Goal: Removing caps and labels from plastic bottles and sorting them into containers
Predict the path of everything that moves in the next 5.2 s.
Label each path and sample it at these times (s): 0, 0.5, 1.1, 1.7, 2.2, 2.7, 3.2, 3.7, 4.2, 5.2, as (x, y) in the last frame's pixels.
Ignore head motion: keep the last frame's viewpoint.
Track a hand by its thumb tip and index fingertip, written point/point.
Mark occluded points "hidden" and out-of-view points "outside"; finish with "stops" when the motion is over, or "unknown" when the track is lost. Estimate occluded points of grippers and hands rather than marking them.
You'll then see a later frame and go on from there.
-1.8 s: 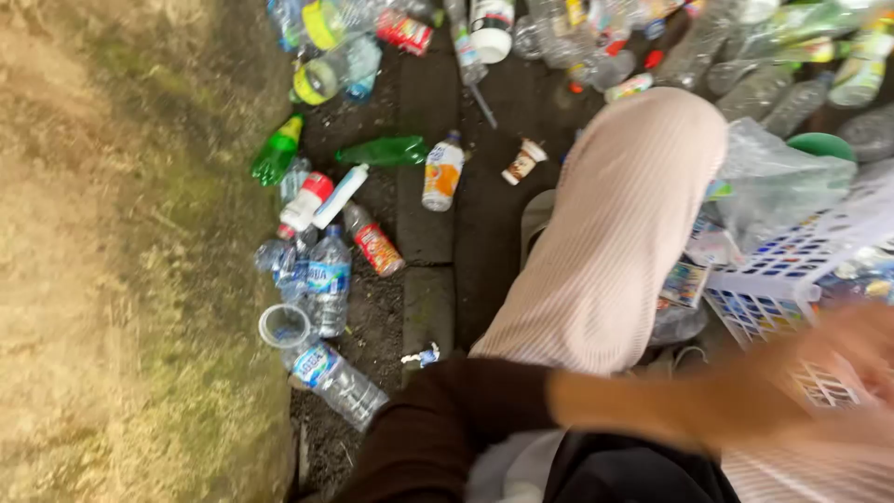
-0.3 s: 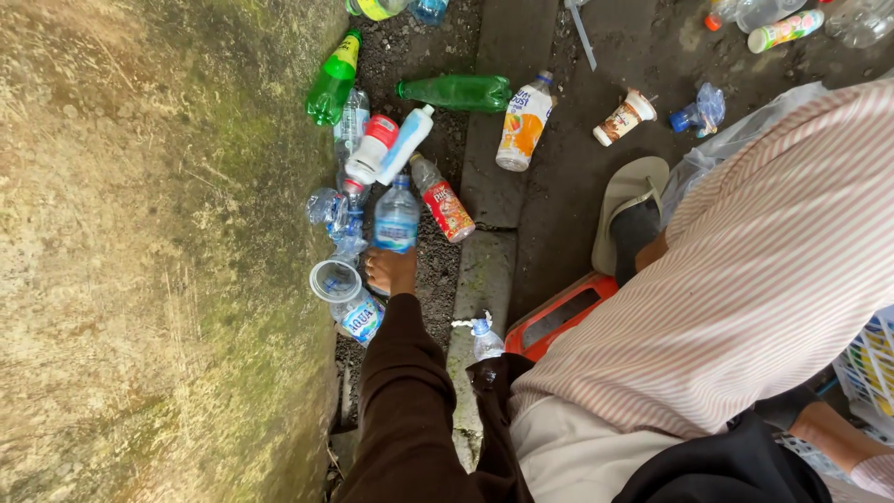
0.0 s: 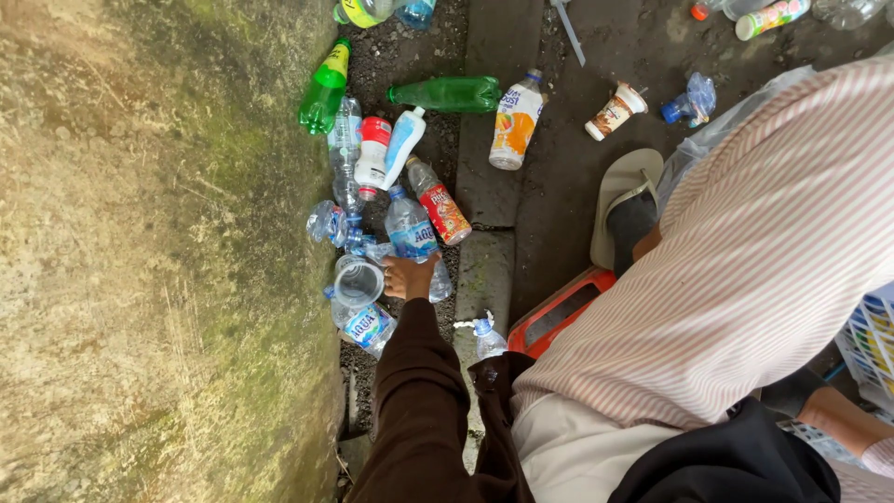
large clear Aqua bottle: (415, 245) (390, 161) outside outside outside outside outside outside (893, 200) outside
red and white utility knife: hidden hidden outside outside outside outside (868, 324) (828, 314) (829, 322) outside
blue Aqua label: (412, 239) (378, 152) outside outside outside outside outside outside (881, 210) outside
blue bottle neck ring: (397, 194) (325, 90) outside outside outside outside outside outside outside outside
left hand: (433, 254)/(389, 259) (412, 162)/(366, 168) outside outside outside outside outside outside/(887, 135) outside/(878, 111) outside/(878, 166)

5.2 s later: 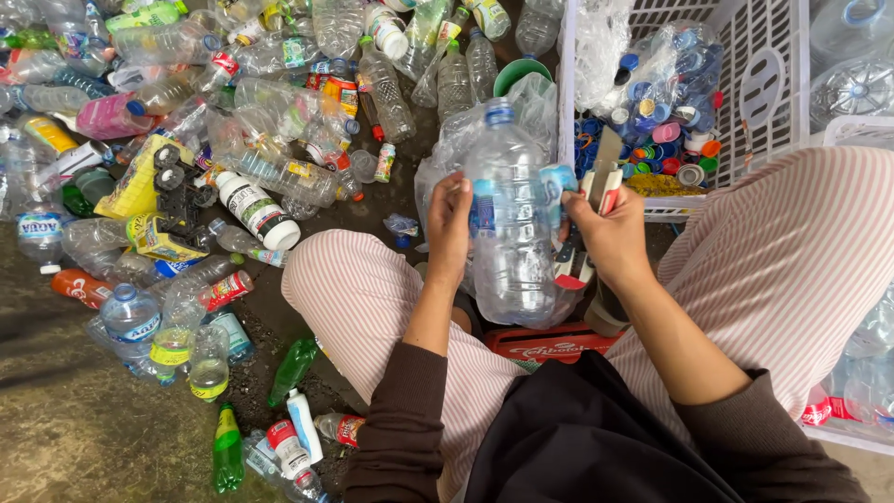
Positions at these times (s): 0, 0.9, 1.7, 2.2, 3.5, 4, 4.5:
large clear Aqua bottle: (511, 219) (441, 221) (431, 181) (510, 194) (498, 239) (504, 239) (507, 243)
red and white utility knife: (591, 210) (662, 183) (598, 210) (572, 218) (521, 290) (518, 294) (522, 297)
blue Aqua label: (553, 193) (575, 176) (553, 192) hidden hidden hidden hidden
blue bottle neck ring: (499, 117) (448, 90) (373, 76) (526, 114) hidden hidden hidden
left hand: (469, 189)/(467, 177) (389, 225)/(473, 190) (441, 224)/(401, 165) (540, 252)/(472, 171) (475, 237)/(469, 239) (486, 240)/(480, 246) (493, 248)/(486, 256)
right hand: (567, 199)/(570, 205) (654, 159)/(659, 167) (582, 198)/(588, 200) (540, 202)/(548, 189) (512, 274)/(520, 267) (512, 280)/(520, 274) (517, 286)/(524, 278)

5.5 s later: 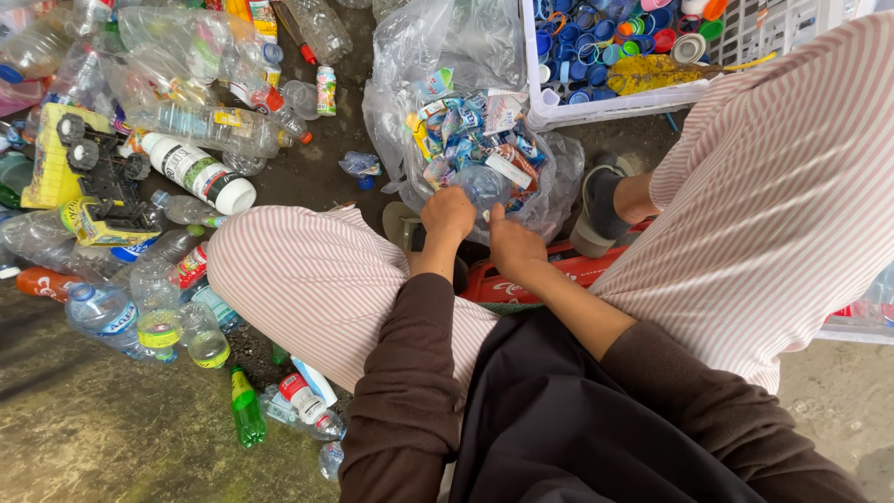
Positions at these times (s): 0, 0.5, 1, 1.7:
red and white utility knife: (499, 235) (507, 224) (491, 186) (506, 119)
left hand: (457, 201)/(458, 206) (451, 196)/(452, 205) (453, 193)/(454, 200) (433, 188)/(421, 167)
right hand: (504, 242)/(503, 210) (511, 230)/(504, 211) (482, 205)/(484, 190) (493, 132)/(499, 136)

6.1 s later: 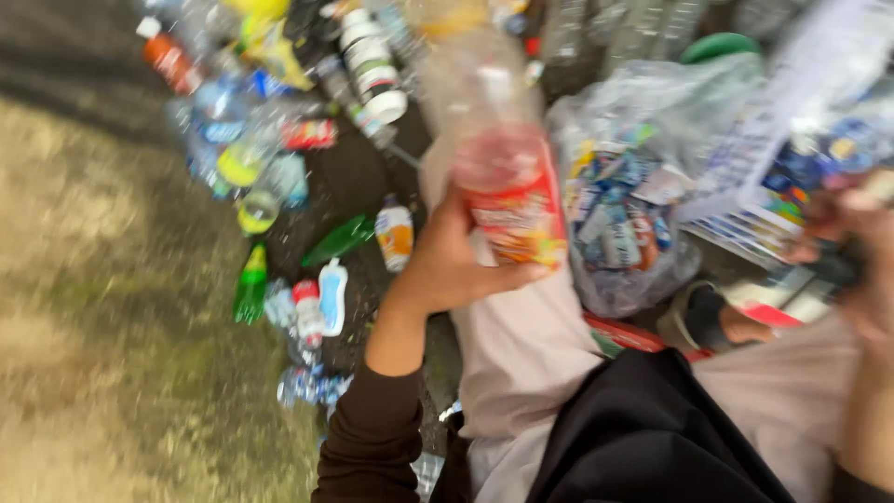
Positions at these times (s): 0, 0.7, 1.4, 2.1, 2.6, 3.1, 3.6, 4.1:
red and white utility knife: (810, 272) (660, 238) (600, 274) (612, 266) (606, 264) (605, 257) (603, 262) (612, 265)
small clear tea bottle with red label: (496, 154) (631, 203) (593, 210) (605, 210) (608, 210) (614, 203) (618, 204) (623, 205)
left hand: (540, 275)/(509, 178) (636, 215)/(621, 184) (569, 228)/(566, 219) (583, 225)/(578, 221) (586, 225)/(581, 221) (590, 222)/(585, 217) (598, 225)/(594, 222) (597, 222)/(595, 218)
right hand: (830, 207)/(829, 182) (645, 227)/(667, 212) (597, 260)/(600, 265) (615, 266)/(618, 264) (609, 275)/(620, 259) (601, 272)/(612, 258) (607, 275)/(617, 258) (622, 279)/(624, 257)

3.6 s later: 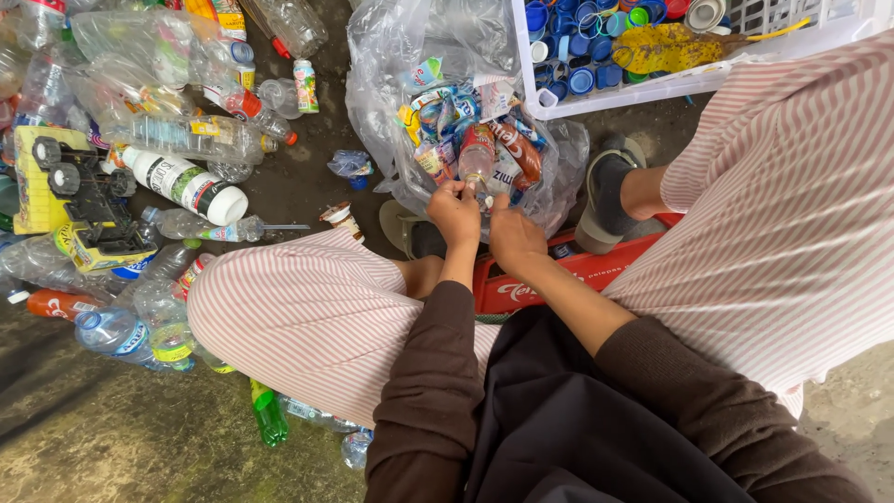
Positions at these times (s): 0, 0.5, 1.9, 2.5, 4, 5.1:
red and white utility knife: (496, 217) (505, 215) (452, 171) (634, 27) (480, 213) (462, 240)
small clear tea bottle with red label: (476, 155) (480, 155) (443, 201) (457, 162) (399, 133) (341, 128)
left hand: (472, 185)/(466, 185) (467, 185)/(464, 183) (434, 209)/(423, 177) (412, 177)/(421, 148) (396, 156)/(408, 141) (338, 153)/(346, 138)
right hand: (505, 227)/(507, 205) (521, 223)/(512, 200) (450, 185)/(444, 173) (591, 17)/outside (452, 198)/(456, 176) (446, 242)/(449, 228)

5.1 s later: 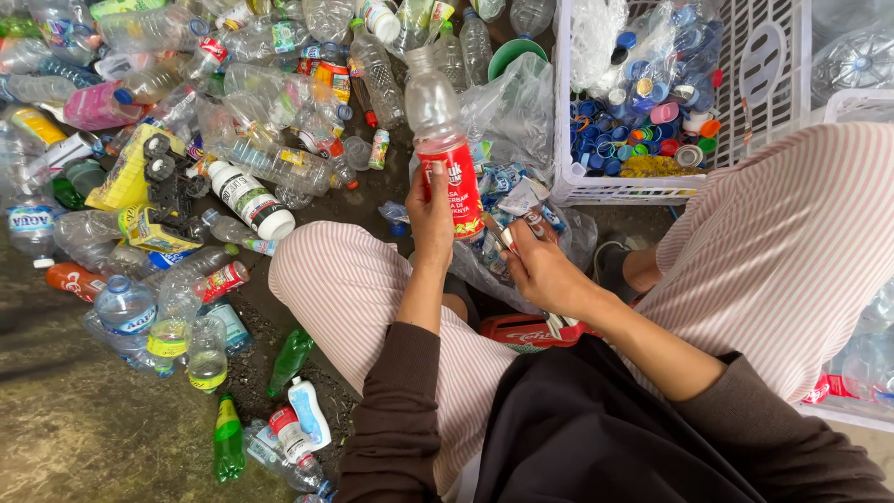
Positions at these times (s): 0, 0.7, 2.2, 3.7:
red and white utility knife: (517, 254) (503, 245) (541, 196) (545, 193)
small clear tea bottle with red label: (444, 147) (415, 149) (503, 146) (498, 156)
left hand: (440, 162)/(441, 157) (399, 160)/(414, 155) (513, 194)/(475, 153) (457, 186)/(470, 187)
right hand: (504, 253)/(508, 242) (503, 257)/(506, 246) (529, 205)/(541, 214) (506, 214)/(546, 215)

